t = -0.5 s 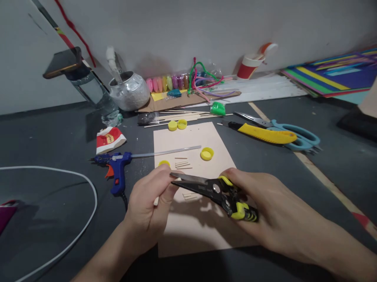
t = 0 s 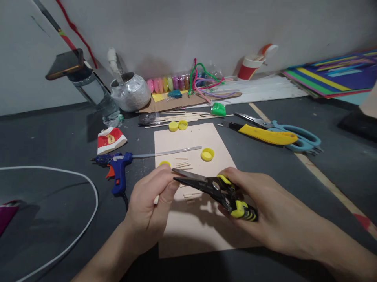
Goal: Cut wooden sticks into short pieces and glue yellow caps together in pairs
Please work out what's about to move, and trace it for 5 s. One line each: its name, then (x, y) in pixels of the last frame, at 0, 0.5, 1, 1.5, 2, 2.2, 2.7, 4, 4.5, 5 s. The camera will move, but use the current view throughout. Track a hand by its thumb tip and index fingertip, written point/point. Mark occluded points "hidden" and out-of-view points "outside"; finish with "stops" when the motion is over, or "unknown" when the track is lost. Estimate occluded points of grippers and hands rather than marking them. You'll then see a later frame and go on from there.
black and yellow snips: (225, 193) (228, 185) (227, 194) (227, 193) (232, 171) (240, 147) (251, 158) stops
small bunch of wooden sticks: (157, 199) (158, 191) (156, 196) (155, 196) (165, 184) (168, 186) (177, 194) (186, 187) (196, 196) (216, 200)
left hand: (177, 181)/(182, 197) (173, 179)/(182, 179) (175, 181)/(183, 192) (173, 180)/(184, 192) (175, 179)/(183, 186) (183, 179)/(180, 195) (182, 168)/(181, 194) (194, 178)/(197, 194) (206, 197)/(195, 220) (210, 203)/(212, 230)
right hand: (221, 205)/(226, 200) (223, 199)/(229, 193) (224, 204)/(234, 201) (223, 205)/(229, 201) (226, 185)/(236, 181) (234, 156)/(256, 155) (227, 163)/(223, 155) (198, 212)/(199, 202) (195, 219)/(200, 201) (212, 206)/(217, 208)

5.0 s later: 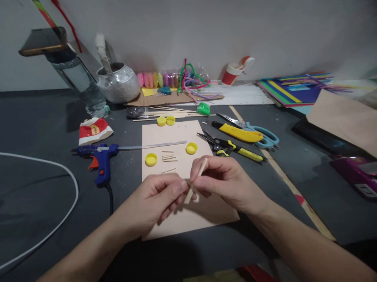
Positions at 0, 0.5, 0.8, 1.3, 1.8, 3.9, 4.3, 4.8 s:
black and yellow snips: (226, 148) (226, 148) (226, 148) (226, 148) (226, 148) hidden (233, 181) (218, 184)
small bunch of wooden sticks: (196, 181) (198, 172) (199, 176) (201, 174) (201, 176) (187, 162) stops
left hand: (191, 184)/(191, 207) (195, 185)/(190, 198) (197, 198)/(200, 201) (197, 192)/(196, 204) (202, 194)/(200, 205) (188, 175)/(189, 189) (182, 174)/(187, 186) (182, 178)/(188, 191)
right hand: (191, 183)/(196, 187) (192, 178)/(189, 179) (195, 173)/(197, 182) (195, 172)/(201, 180) (196, 174)/(202, 181) unknown

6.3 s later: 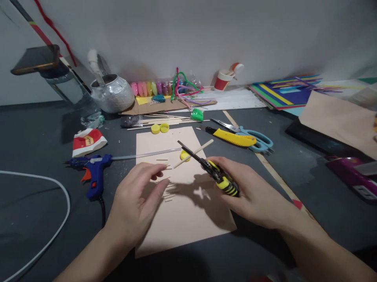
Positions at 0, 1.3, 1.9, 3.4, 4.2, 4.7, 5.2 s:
black and yellow snips: (216, 174) (201, 193) (202, 196) (198, 194) (199, 195) (198, 195) (200, 199)
small bunch of wooden sticks: (193, 154) (178, 170) (180, 173) (177, 175) (178, 177) (177, 179) (178, 180)
left hand: (166, 181)/(169, 171) (166, 188)/(170, 194) (169, 187)/(173, 199) (166, 185)/(174, 192) (167, 185)/(175, 193) (168, 188)/(171, 195) (170, 188)/(176, 199)
right hand: (213, 186)/(203, 168) (205, 208)/(191, 187) (208, 208)/(192, 188) (203, 206)/(190, 182) (204, 206)/(190, 181) (204, 205)/(191, 183) (206, 206)/(192, 185)

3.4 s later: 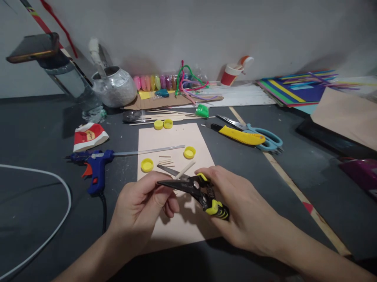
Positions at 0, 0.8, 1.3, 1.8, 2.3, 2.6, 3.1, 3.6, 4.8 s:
left hand: (170, 184)/(179, 191) (172, 184)/(181, 192) (173, 187)/(176, 194) (175, 187)/(180, 198) (174, 185)/(182, 196) (175, 188)/(179, 205) (172, 184)/(181, 198) stops

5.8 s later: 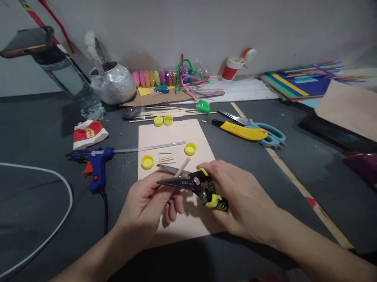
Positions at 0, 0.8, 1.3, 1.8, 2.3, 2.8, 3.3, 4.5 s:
black and yellow snips: (204, 188) (223, 159) (226, 150) (230, 155) (230, 155) (230, 155) (232, 153) (211, 178)
small bunch of wooden sticks: (180, 171) (179, 165) (185, 178) (185, 185) (181, 178) (176, 171) (171, 163) (157, 147)
left hand: (175, 178)/(181, 195) (171, 175)/(176, 183) (171, 183)/(177, 187) (182, 192)/(179, 204) (173, 183)/(175, 196) (173, 179)/(176, 192) (169, 168)/(173, 175) (157, 154)/(151, 162)
right hand: (205, 196)/(197, 174) (215, 172)/(214, 151) (220, 156)/(228, 141) (195, 189)/(193, 195) (192, 181)/(192, 190) (190, 179)/(192, 187) (229, 167)/(235, 145) (225, 206)/(211, 165)

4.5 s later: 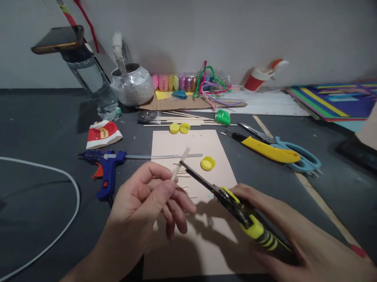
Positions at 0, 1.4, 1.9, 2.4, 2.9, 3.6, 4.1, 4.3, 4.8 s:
black and yellow snips: (239, 210) (231, 224) (226, 221) (224, 220) (228, 220) (225, 217) stops
small bunch of wooden sticks: (180, 165) (190, 178) (189, 176) (189, 176) (190, 181) (190, 176) (193, 175) (191, 174) (192, 177)
left hand: (181, 175)/(171, 182) (182, 191)/(174, 203) (181, 191)/(175, 206) (181, 190)/(175, 204) (182, 195)/(184, 208) (180, 187)/(179, 207) (182, 188)/(181, 205) (179, 186)/(181, 204) (181, 185)/(183, 200)
right hand: (249, 243)/(238, 192) (240, 255)/(219, 204) (236, 251)/(219, 202) (235, 249)/(216, 203) (243, 246)/(216, 209) (235, 243)/(213, 208) (239, 242)/(214, 210) (233, 239)/(214, 205) (234, 243)/(212, 208)

